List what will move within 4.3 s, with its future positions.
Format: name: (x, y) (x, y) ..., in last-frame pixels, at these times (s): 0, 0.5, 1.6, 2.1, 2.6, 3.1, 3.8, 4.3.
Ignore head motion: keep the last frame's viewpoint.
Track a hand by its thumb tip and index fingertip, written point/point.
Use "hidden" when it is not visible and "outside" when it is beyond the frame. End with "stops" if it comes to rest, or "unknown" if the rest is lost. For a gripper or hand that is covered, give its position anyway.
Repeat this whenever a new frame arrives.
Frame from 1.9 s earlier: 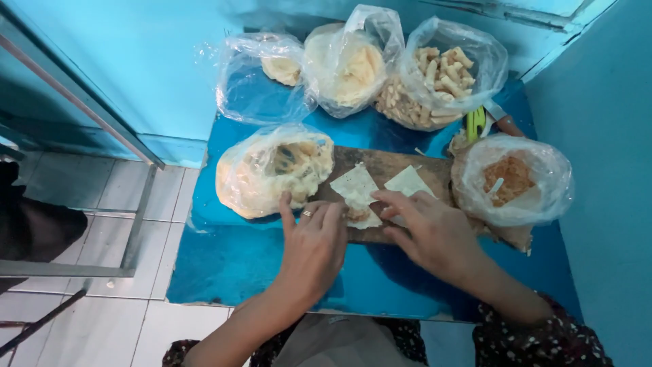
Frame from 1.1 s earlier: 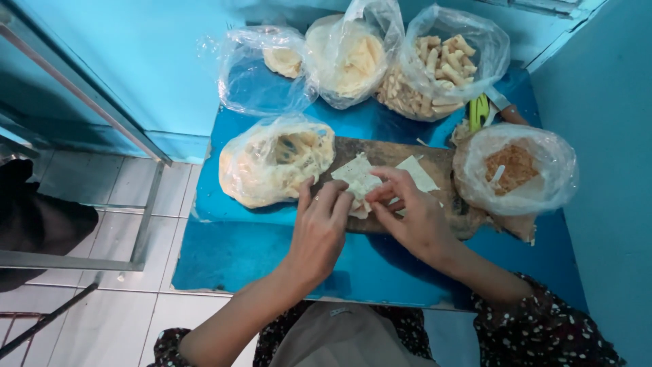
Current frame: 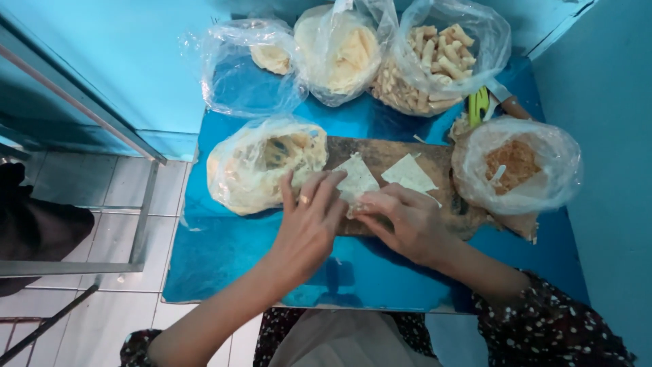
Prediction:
pale triangular pastry wrapper: (352, 207) (353, 199) (344, 210) (337, 214) (337, 215) (338, 223) (332, 234) (357, 250)
left hand: (336, 217)/(339, 203) (346, 210)/(344, 203) (341, 225)/(339, 218) (331, 235)/(332, 227) (333, 235)/(335, 219) (327, 236)/(330, 222) (319, 226)/(318, 216) (343, 260)/(352, 235)
right hand: (359, 221)/(365, 198) (361, 210)/(367, 184) (355, 226)/(354, 218) (350, 228)/(346, 222) (349, 226)/(348, 217) (347, 229)/(350, 220) (343, 242)/(335, 216) (365, 256)/(373, 191)

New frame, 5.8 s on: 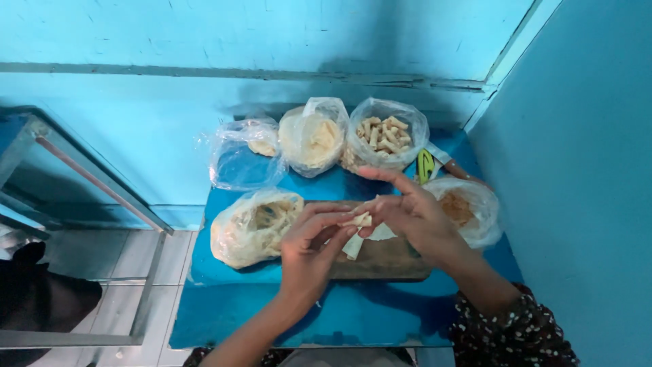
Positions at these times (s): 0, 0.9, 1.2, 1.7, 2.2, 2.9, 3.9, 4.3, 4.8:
pale triangular pastry wrapper: (354, 245) (354, 245) (340, 229) (346, 210) (372, 222) hidden (364, 278) (381, 270) (377, 232)
left hand: (351, 231)/(351, 215) (311, 243)/(316, 229) (319, 242)/(318, 235) (320, 237)/(318, 226) (350, 230)/(350, 211) (372, 241)/(369, 214) (350, 282)/(356, 264) (368, 273)/(371, 246) (358, 240)/(372, 214)
right hand: (376, 209)/(361, 171) (385, 154)/(392, 114) (343, 250)/(337, 226) (351, 235)/(341, 213) (385, 213)/(387, 191) (383, 234)/(382, 199) (379, 297)/(364, 277) (395, 257)/(390, 240) (386, 235)/(389, 217)

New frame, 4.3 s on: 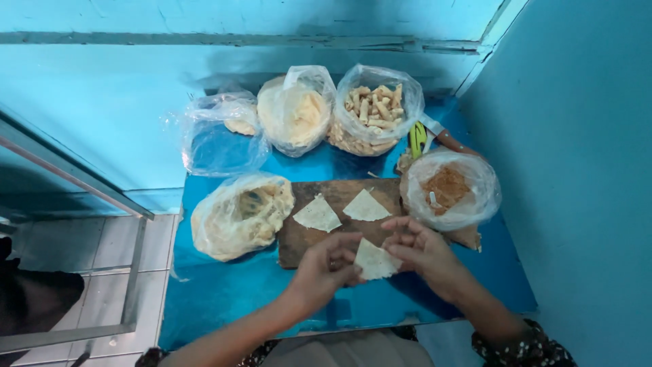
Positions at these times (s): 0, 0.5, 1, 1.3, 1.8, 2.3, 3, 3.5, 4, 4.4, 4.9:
pale triangular pastry wrapper: (318, 214) (318, 214) (318, 214) (318, 214) (318, 214) (318, 214) (294, 218) (295, 219) (302, 226) (305, 229) (305, 218)
pale triangular pastry wrapper: (375, 262) (370, 215) (336, 231) stops
left hand: (361, 271)/(363, 237) (347, 231)/(363, 200) (301, 253)/(297, 238) (230, 298)/(220, 293) (253, 282)/(248, 272) (300, 253)/(300, 235) (277, 240)/(274, 225) (271, 232)/(271, 223) (278, 241)/(281, 227) (293, 238)/(296, 229) (296, 232)/(298, 224)
right hand: (392, 249)/(384, 229) (380, 222)/(382, 201) (341, 204)/(334, 169) (423, 183)/(434, 152) (415, 207)/(411, 187) (437, 190)/(449, 165) (294, 235)/(282, 214) (302, 224)/(294, 195) (318, 240)/(303, 218) (315, 237)/(303, 221) (311, 227)/(305, 209)

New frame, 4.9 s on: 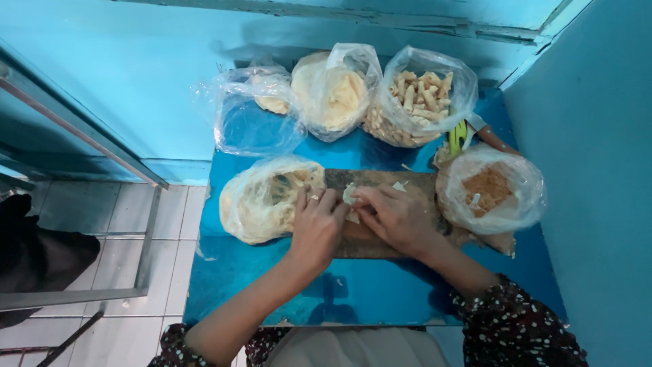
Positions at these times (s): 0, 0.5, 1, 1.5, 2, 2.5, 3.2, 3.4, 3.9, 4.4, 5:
pale triangular pastry wrapper: (350, 201) (348, 194) (351, 199) (352, 197) (349, 196) (347, 199) (353, 193) (353, 194) (345, 188) (353, 197) (349, 184)
left hand: (341, 217)/(344, 208) (335, 210)/(336, 200) (342, 208)/(339, 203) (345, 208)/(342, 199) (342, 211)/(340, 202) (337, 206)/(334, 199) (343, 203)/(339, 200) (341, 200)/(339, 194) (334, 191)/(339, 182) (336, 198)/(340, 187) (335, 189)/(340, 176)
right hand: (360, 213)/(356, 191) (354, 207)/(354, 186) (356, 206)/(356, 186) (357, 205)/(356, 184) (355, 204)/(356, 187) (353, 211)/(354, 192) (356, 200)/(358, 189) (355, 199)/(359, 179) (348, 195)/(347, 179) (349, 190)/(351, 180) (355, 189)/(346, 171)

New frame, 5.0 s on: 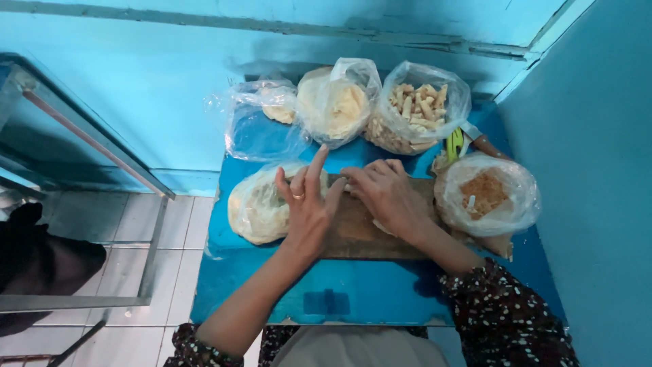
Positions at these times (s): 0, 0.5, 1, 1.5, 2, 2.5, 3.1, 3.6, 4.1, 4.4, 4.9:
pale triangular pastry wrapper: (347, 188) (348, 214) (349, 241) hidden hidden hidden hidden hidden hidden hidden hidden
pale triangular pastry wrapper: (384, 225) (384, 225) (384, 225) (384, 225) (384, 225) (407, 214) (371, 229) (355, 223) (354, 219) (368, 218) (369, 212)
wooden cutting board: (384, 217) (381, 237) (386, 252) (389, 218) (393, 210) (394, 198) stops
left hand: (334, 192)/(339, 179) (339, 194)/(345, 181) (367, 320)/(353, 272) (355, 263)/(349, 221) (381, 227)/(375, 202) (403, 207)/(400, 198) (364, 232)/(369, 212) (333, 230)/(339, 211) (334, 225)/(338, 208) (344, 221)/(352, 203) (347, 234)/(348, 224)
right hand: (353, 192)/(345, 175) (352, 218)/(347, 189) (354, 244)/(347, 213) (451, 129)/(468, 85) (497, 117)/(515, 79) (487, 200)/(488, 177) (494, 196)/(503, 169) (357, 224)/(357, 195) (374, 229)/(361, 216) (395, 217)/(390, 188) (390, 214)/(386, 181)

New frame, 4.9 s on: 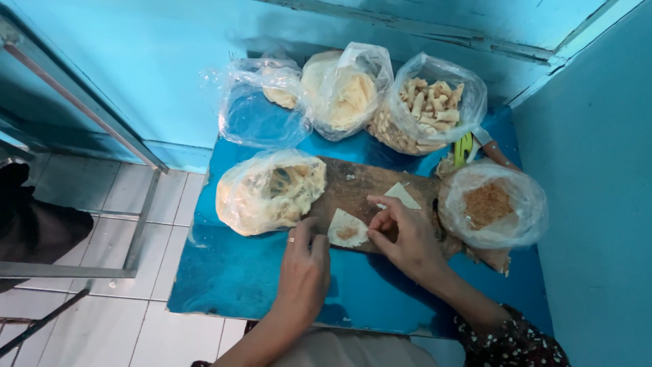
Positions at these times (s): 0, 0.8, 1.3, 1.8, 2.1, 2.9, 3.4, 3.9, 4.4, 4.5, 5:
pale triangular pastry wrapper: (347, 230) (351, 228) (350, 230) (348, 223) (353, 216) (348, 209) (347, 212) (348, 210) (335, 211) (340, 212) hidden
left hand: (320, 252)/(323, 241) (343, 247)/(350, 228) (342, 254)/(340, 239) (346, 232)/(342, 218) (346, 233)/(345, 223) (340, 222)/(340, 206) (343, 228)/(343, 219) (343, 223)/(341, 210) (313, 219)/(324, 186) (311, 223)/(322, 192) (322, 230)/(338, 200)
right hand: (370, 234)/(369, 198) (369, 233)/(373, 201) (362, 244)/(360, 215) (356, 232)/(357, 220) (362, 226)/(361, 219) (356, 221)/(353, 212) (356, 221)/(359, 203) (359, 215)/(358, 200) (340, 204)/(335, 196) (343, 199)/(336, 187) (395, 181)/(404, 163)

